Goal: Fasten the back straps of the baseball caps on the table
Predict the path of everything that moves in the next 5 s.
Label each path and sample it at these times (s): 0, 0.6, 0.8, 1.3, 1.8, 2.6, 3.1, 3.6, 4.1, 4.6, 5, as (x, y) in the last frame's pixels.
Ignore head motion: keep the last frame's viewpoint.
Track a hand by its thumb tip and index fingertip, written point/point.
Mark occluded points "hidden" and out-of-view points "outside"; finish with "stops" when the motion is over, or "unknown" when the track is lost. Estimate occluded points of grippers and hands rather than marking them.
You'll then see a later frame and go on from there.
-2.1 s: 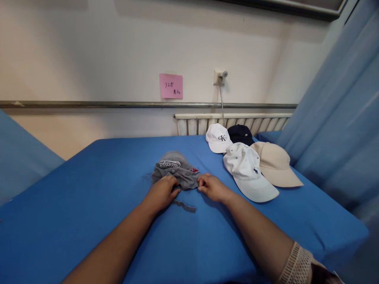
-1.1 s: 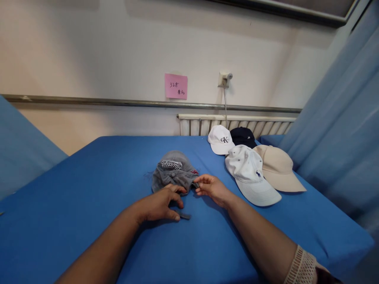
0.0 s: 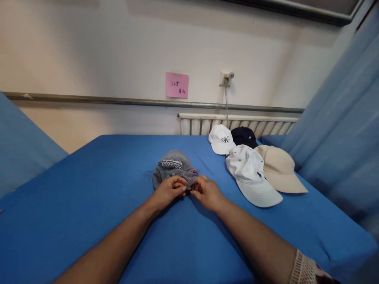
right hand: (193, 193)/(190, 188) (192, 190)/(190, 184) (192, 191)/(189, 185) (191, 193)/(189, 186) (190, 187)/(195, 187) (195, 183)/(200, 184) (196, 181)/(199, 184) (195, 184)/(196, 186) (194, 182)/(194, 185) (188, 191)/(193, 187) (189, 188)/(194, 188)

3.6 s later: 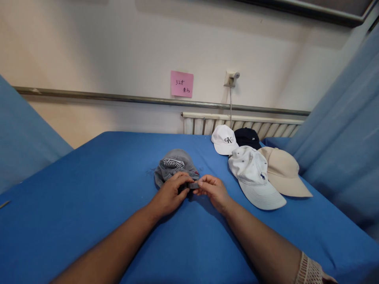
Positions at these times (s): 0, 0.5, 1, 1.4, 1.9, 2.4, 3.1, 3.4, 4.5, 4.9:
left hand: (188, 189)/(196, 184) (190, 185)/(187, 190) (191, 184)/(186, 187) (191, 184)/(187, 186) (192, 185)/(190, 191) (188, 185)/(185, 190) (190, 185)/(186, 191) (190, 187)/(186, 192) (193, 186)/(187, 190) (192, 193)/(196, 184)
right hand: (198, 182)/(199, 185) (197, 181)/(197, 184) (190, 189)/(196, 186) (191, 187)/(196, 187) (191, 186)/(197, 186) (192, 188)/(194, 188) (194, 189)/(195, 191) (194, 189)/(194, 191) (191, 188)/(194, 189) (191, 188)/(194, 189)

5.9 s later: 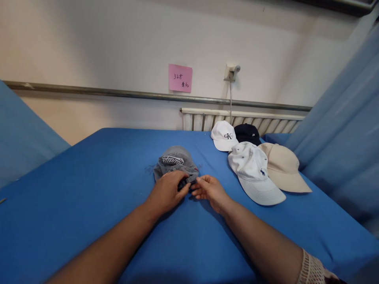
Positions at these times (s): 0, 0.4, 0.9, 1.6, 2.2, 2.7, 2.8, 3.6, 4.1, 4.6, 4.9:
grey baseball cap with white 'Always' lettering: (176, 164) (177, 165) (179, 166) (179, 169) (181, 167) (186, 174) (187, 172) (190, 170) (193, 167) (187, 191) (188, 191)
left hand: (190, 185)/(191, 180) (191, 186)/(191, 180) (191, 186)/(192, 181) (185, 193)/(187, 191) (176, 175)/(177, 172) (195, 194)/(199, 195) (191, 186)/(195, 183) (183, 152)/(182, 150) (191, 140)/(178, 139) (188, 160)/(178, 165) (192, 155)/(180, 157)
right hand: (194, 177)/(198, 182) (192, 182)/(198, 180) (198, 178)/(201, 177) (204, 181)/(203, 178) (205, 178)/(203, 175) (209, 174)/(206, 172) (208, 174)/(206, 172) (215, 165)/(213, 164) (227, 160)/(227, 156) (201, 173)/(201, 173) (199, 174)/(200, 168)

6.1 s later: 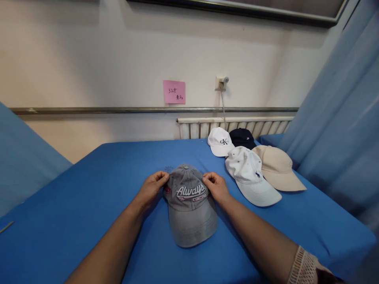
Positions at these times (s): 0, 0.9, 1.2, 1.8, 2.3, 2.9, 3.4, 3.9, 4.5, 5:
grey baseball cap with white 'Always' lettering: (189, 202) (190, 200) (190, 200) (190, 200) (185, 203) (183, 197) (204, 170) (206, 162) stops
left hand: (171, 175)/(168, 181) (173, 177)/(171, 182) (184, 178)/(184, 171) (182, 173)/(179, 168) (184, 169)/(183, 168) (186, 164)/(185, 162) (210, 145)/(210, 143) (209, 137)/(209, 136) (196, 161)/(193, 164) (187, 193)/(185, 196)
right hand: (204, 178)/(205, 182) (203, 186)/(201, 187) (205, 187)/(201, 186) (209, 171)/(209, 174) (191, 201)/(190, 198) (184, 227)/(191, 224) (188, 209)/(188, 205) (192, 198)/(194, 194) (194, 194)/(193, 192) (197, 195)/(194, 194)

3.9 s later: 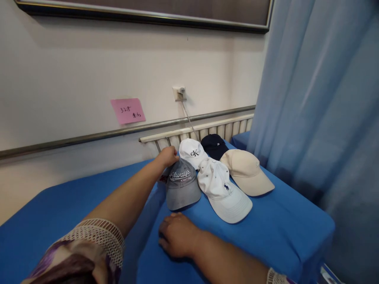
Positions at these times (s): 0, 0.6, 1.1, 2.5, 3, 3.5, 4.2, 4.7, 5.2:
left hand: (177, 158)/(177, 156) (159, 196)/(159, 198) (152, 240)/(152, 242) (144, 248)/(149, 238) (63, 265)/outside (115, 187)/(73, 169) (126, 189)/(94, 172) (134, 193)/(111, 174) (151, 224)/(151, 204)
right hand: (159, 245)/(163, 236) (163, 237)/(162, 233) (168, 236)/(165, 235) (178, 218)/(176, 197) (181, 214)/(227, 172) (180, 165)/(191, 136) (180, 173)/(188, 147) (181, 178)/(185, 154) (175, 201)/(178, 179)

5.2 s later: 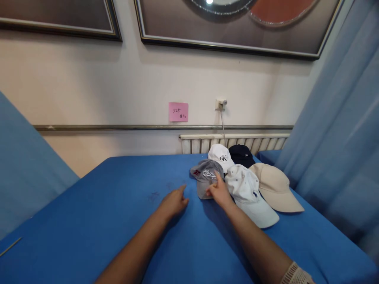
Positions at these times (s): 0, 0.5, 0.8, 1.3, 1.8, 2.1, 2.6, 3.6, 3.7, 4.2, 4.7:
grey baseball cap with white 'Always' lettering: (207, 177) (210, 177) (195, 185) (197, 197) (187, 202) (189, 197) (195, 192) stops
left hand: (188, 200)/(187, 185) (190, 211)/(193, 203) (168, 185)/(179, 190) (178, 190)/(186, 192) (168, 190)/(173, 187) (171, 188)/(172, 187) (181, 192)/(178, 184) (192, 207)/(193, 203) (192, 208)/(195, 204) (192, 209)/(194, 203) (193, 208)/(194, 208)
right hand: (210, 187)/(212, 172) (214, 190)/(215, 189) (213, 188)/(211, 188) (210, 189)/(207, 189) unknown

